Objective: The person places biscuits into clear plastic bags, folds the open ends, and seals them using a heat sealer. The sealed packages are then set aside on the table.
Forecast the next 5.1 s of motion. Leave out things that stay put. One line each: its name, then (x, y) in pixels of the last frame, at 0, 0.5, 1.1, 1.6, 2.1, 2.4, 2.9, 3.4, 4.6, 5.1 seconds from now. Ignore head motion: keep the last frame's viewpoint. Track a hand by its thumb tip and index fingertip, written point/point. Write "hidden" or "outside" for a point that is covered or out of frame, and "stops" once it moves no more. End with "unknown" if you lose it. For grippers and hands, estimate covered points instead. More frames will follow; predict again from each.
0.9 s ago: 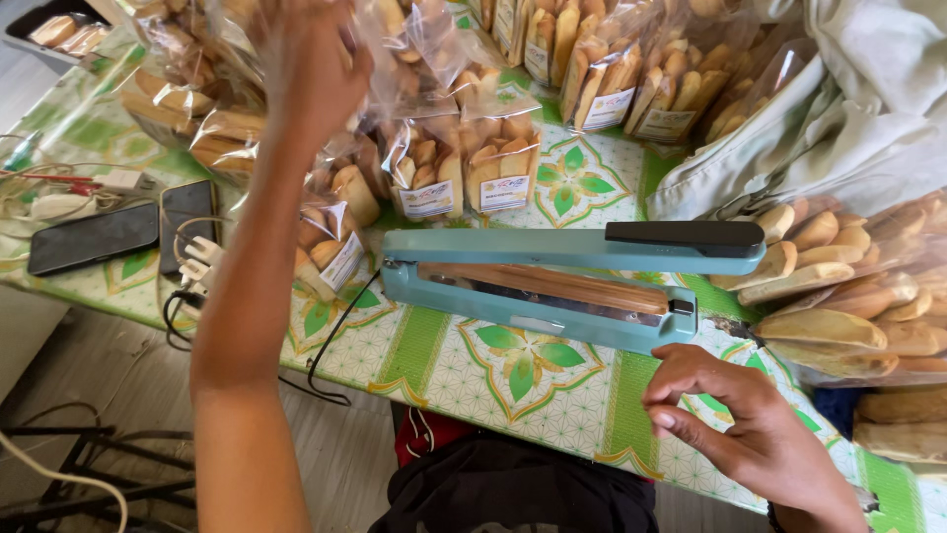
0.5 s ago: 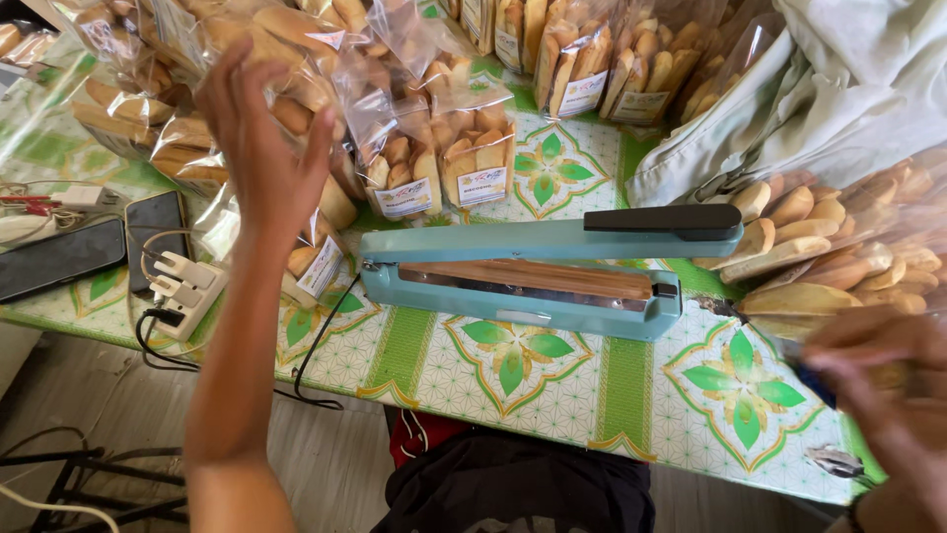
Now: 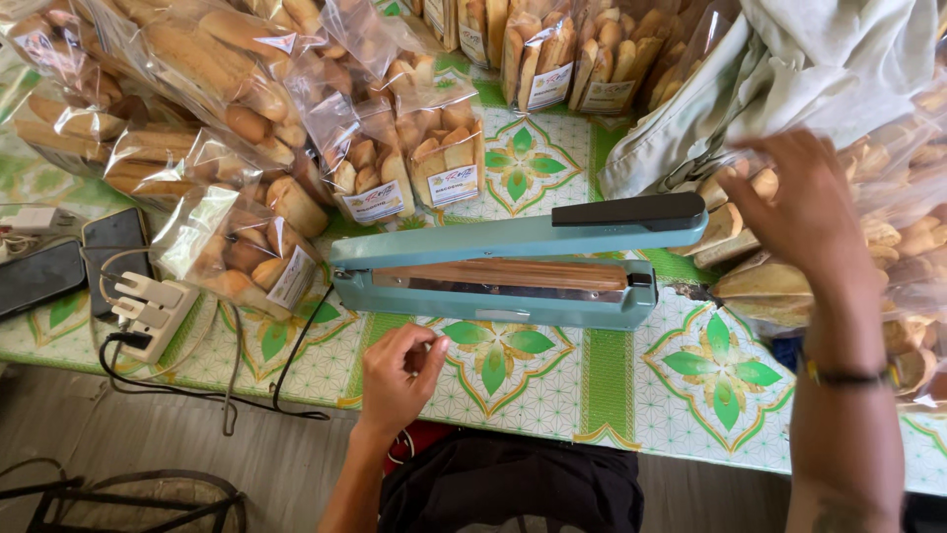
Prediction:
open clear bag of biscuits: hidden hidden outside (783, 331) (543, 403) (530, 369) (530, 368) (531, 376) (533, 388) (517, 367)
left hand: (445, 340)/(434, 350) (416, 356)/(407, 361) (387, 331)/(382, 340) (493, 391)/(484, 360) (528, 478)/(480, 349) (520, 438)/(465, 316) (521, 410)/(480, 330) (511, 385)/(506, 361) (496, 403)/(509, 391) (489, 376)/(493, 364)
right hand: (721, 176)/(736, 147) (614, 18)/outside outside (706, 177)/(694, 180) (603, 309)/(596, 312) (584, 362)/(598, 270) (578, 410)/(586, 318) (576, 366)/(551, 359) (609, 407)/(578, 380) (577, 360)/(553, 336)

